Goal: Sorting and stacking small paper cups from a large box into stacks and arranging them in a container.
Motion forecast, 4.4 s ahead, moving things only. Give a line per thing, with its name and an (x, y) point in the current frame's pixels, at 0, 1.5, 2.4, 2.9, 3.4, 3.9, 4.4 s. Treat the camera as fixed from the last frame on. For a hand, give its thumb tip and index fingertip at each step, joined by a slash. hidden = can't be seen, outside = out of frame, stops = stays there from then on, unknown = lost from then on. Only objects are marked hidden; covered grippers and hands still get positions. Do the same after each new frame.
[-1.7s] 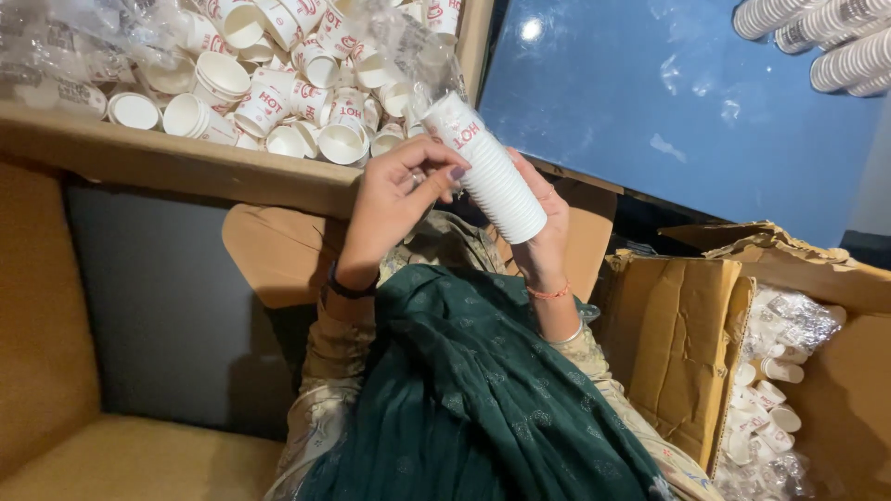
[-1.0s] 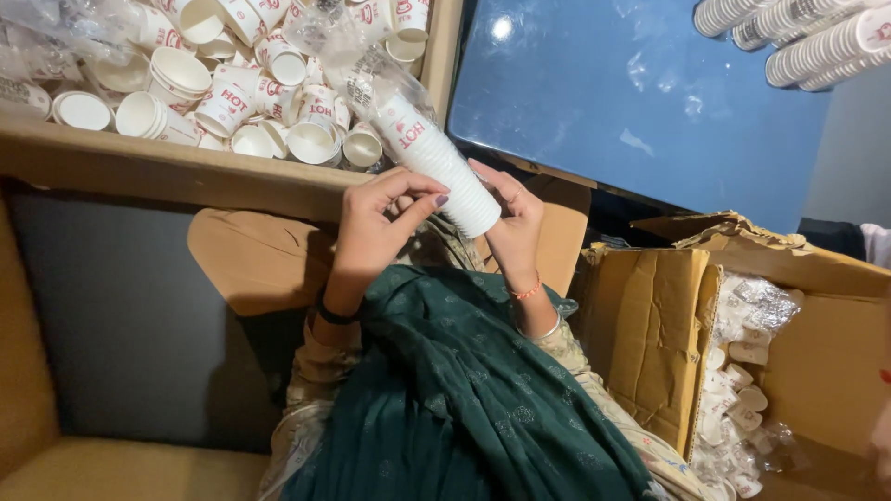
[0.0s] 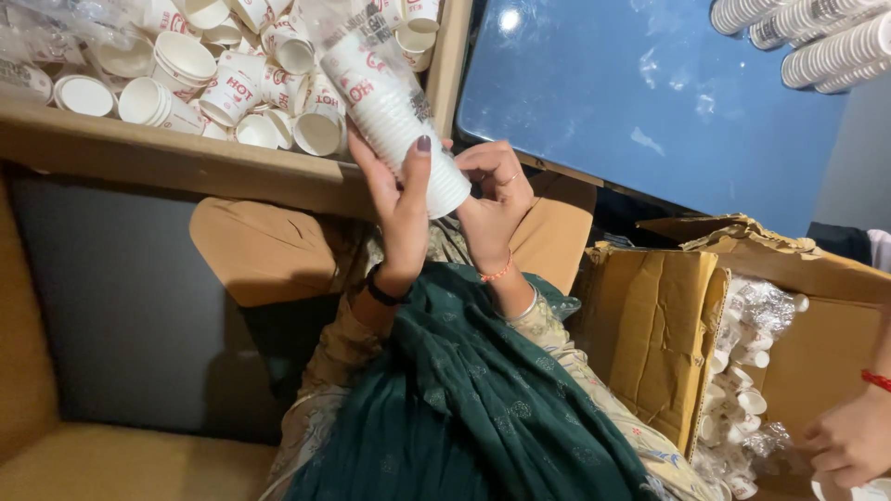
tall paper cup stack in clear plastic sleeve: (394, 122) (418, 88) (399, 94) (406, 104) (422, 83) (448, 97) (519, 103)
left hand: (418, 145)/(355, 103) (426, 132)/(423, 92) (476, 187)/(481, 163) (423, 142)/(418, 99) (432, 159)/(440, 138) (449, 172)/(386, 94) (485, 167)/(444, 89)
right hand: (443, 167)/(462, 162) (468, 146)/(482, 154) (472, 136)/(480, 135) (467, 165)/(476, 150) (449, 155)/(462, 123) (470, 169)/(493, 160) (471, 161)/(526, 97)

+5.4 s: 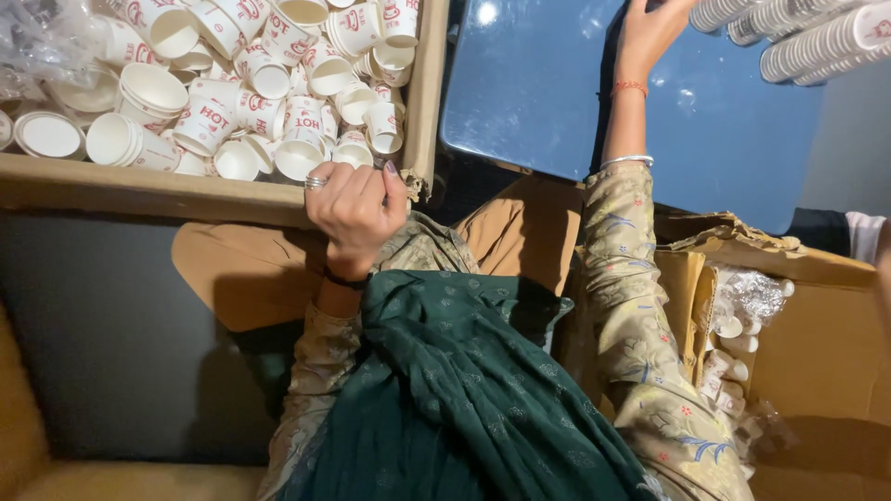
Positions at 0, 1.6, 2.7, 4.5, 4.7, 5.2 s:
left hand: (387, 167)/(380, 195) outside (234, 38)/outside (327, 4)/(313, 23) (254, 11)/(216, 12) (239, 120)/(214, 40)
right hand: outside (537, 136)/(539, 107) (534, 135)/(537, 108) (537, 139)/(538, 106) (538, 140)/(539, 107) (416, 147)/(402, 132)

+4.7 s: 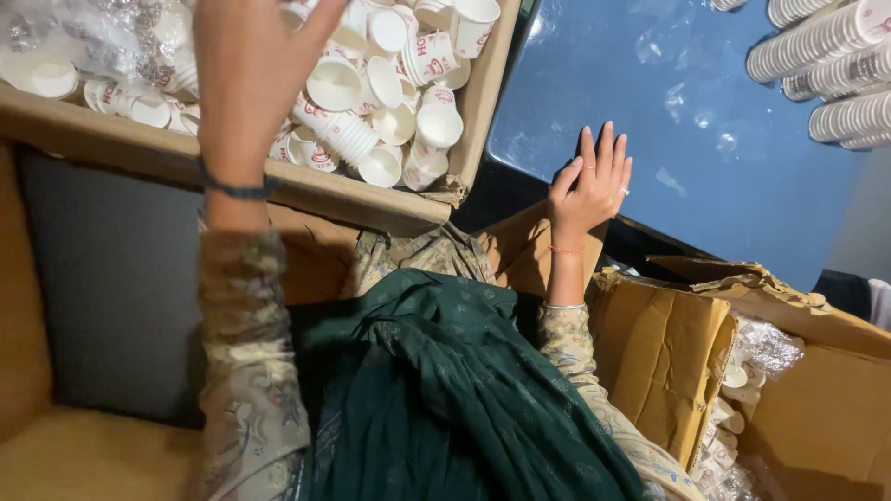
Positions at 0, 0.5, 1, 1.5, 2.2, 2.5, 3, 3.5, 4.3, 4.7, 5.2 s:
short stack of about ten paper cups: (336, 128) (336, 128) (332, 113) (441, 135) (499, 188) (490, 187) (477, 185) (473, 185) (487, 187) (466, 177) (492, 185)
growing stack of white paper cups: hidden hidden hidden hidden (381, 135) (415, 147) (410, 153) (406, 151) (411, 139) stops
left hand: (339, 3)/outside (297, 105)/(285, 25) (325, 129)/(283, 20) (342, 114)/(359, 73) (411, 151)/(382, 103) (421, 168)/(434, 115) (418, 163)/(428, 134) (421, 161)/(425, 131) (418, 161)/(422, 102) (406, 158)/(420, 116) (427, 165)/(424, 101)
right hand: (581, 160)/(587, 128) (470, 154)/(462, 137) (378, 125)/(329, 97) (452, 134)/(455, 105) (499, 184)/(514, 169) (497, 183)/(506, 167) (487, 181)/(497, 167) (482, 181)/(490, 163) (496, 181)/(507, 165) (486, 170)/(479, 156) (501, 175)/(510, 161)

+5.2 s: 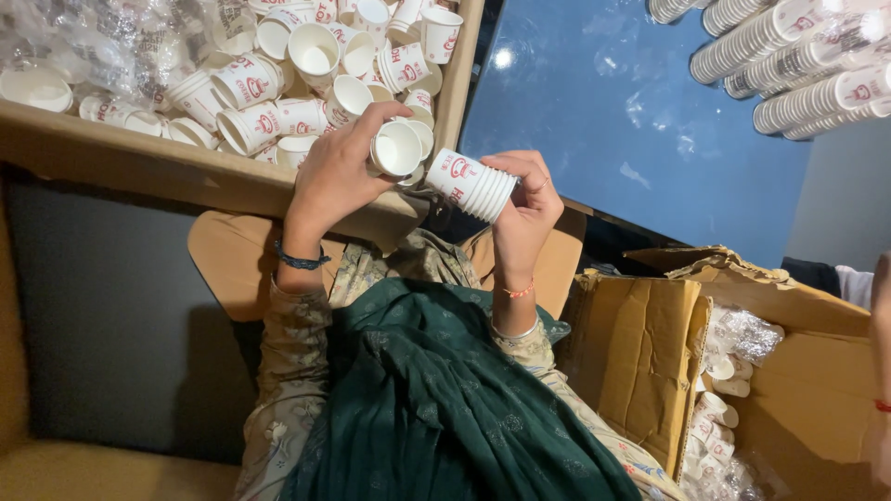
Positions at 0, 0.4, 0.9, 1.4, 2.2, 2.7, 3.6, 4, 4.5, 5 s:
short stack of about ten paper cups: (471, 185) (510, 155) (488, 160) (449, 158) (452, 171) (439, 165) (474, 166) (445, 164) (480, 175) (475, 168)
left hand: (409, 172)/(403, 112) (421, 184)/(396, 124) (405, 167)/(391, 122) (386, 160)/(391, 108) (375, 159)/(394, 108) (385, 164)/(398, 118) (395, 159)/(400, 120) (390, 164)/(403, 124) (377, 165)/(404, 124) (379, 163)/(401, 123)
right hand: (480, 178)/(488, 164) (515, 158)/(533, 145) (502, 156)/(515, 142) (479, 145)/(474, 133) (464, 166)/(470, 150) (449, 160)/(452, 142) (491, 158)/(494, 145) (474, 149)/(473, 144) (502, 165)/(505, 150) (491, 159)/(489, 142)

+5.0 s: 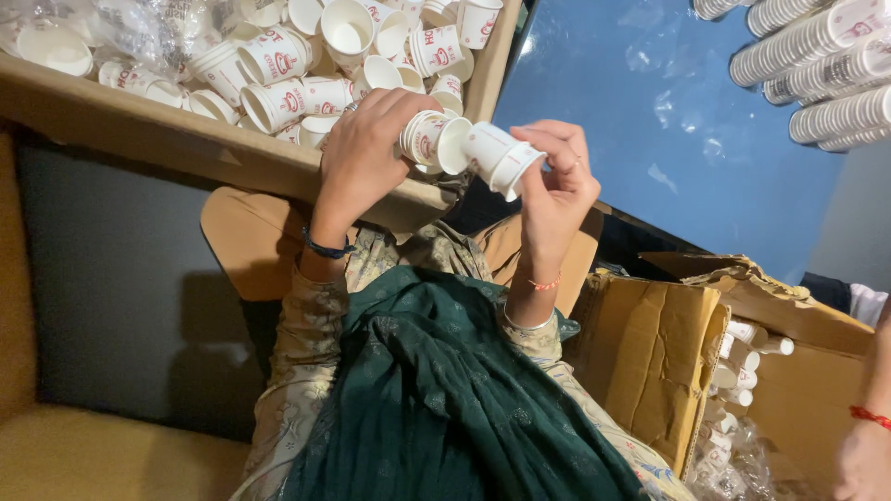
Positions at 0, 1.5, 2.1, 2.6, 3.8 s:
growing stack of white paper cups: (430, 141) (430, 139) (206, 52) (193, 59) (423, 116)
few nested paper cups with red print: (274, 103) (274, 103) (292, 87) (307, 72) (482, 141)
left hand: (403, 148)/(430, 108) (424, 145)/(428, 103) (263, 51)/(149, 51) (253, 60)/(150, 45) (402, 127)/(433, 82)
right hand: (520, 151)/(520, 134) (453, 128)/(448, 91) (302, 58)/(307, 53) (317, 50)/(322, 36) (521, 136)/(526, 126)

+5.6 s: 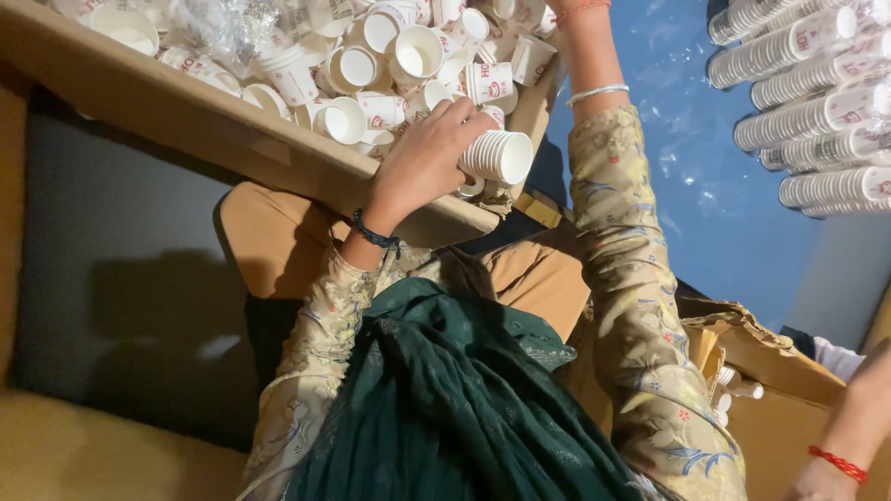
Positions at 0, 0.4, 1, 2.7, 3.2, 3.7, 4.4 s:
left hand: (455, 167)/(486, 128) (454, 172)/(480, 131) (449, 167)/(487, 134) (474, 175)/(486, 124) (471, 178)/(486, 123) (474, 177)/(485, 124) (462, 177)/(484, 131)

